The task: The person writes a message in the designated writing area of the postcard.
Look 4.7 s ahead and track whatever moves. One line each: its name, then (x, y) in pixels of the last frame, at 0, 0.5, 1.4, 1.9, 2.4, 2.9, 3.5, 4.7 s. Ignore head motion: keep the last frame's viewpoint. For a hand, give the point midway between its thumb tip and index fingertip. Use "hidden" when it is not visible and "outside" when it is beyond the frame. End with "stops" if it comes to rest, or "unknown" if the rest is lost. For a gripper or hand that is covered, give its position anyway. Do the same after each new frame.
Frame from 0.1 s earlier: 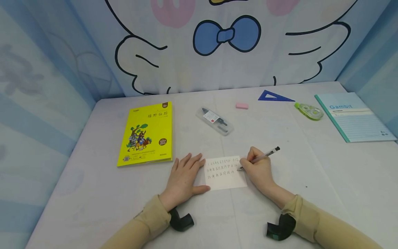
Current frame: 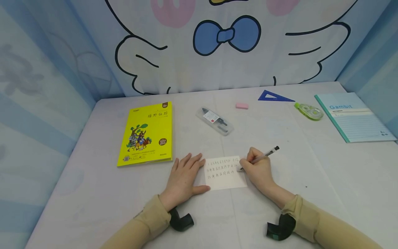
clear pen with black grip: (258, 158) (260, 158) (264, 157) (264, 155) (265, 153) (267, 152) (263, 157) hidden
right hand: (248, 163) (250, 162) (252, 160) (251, 157) (251, 154) (251, 152) (246, 154) unknown

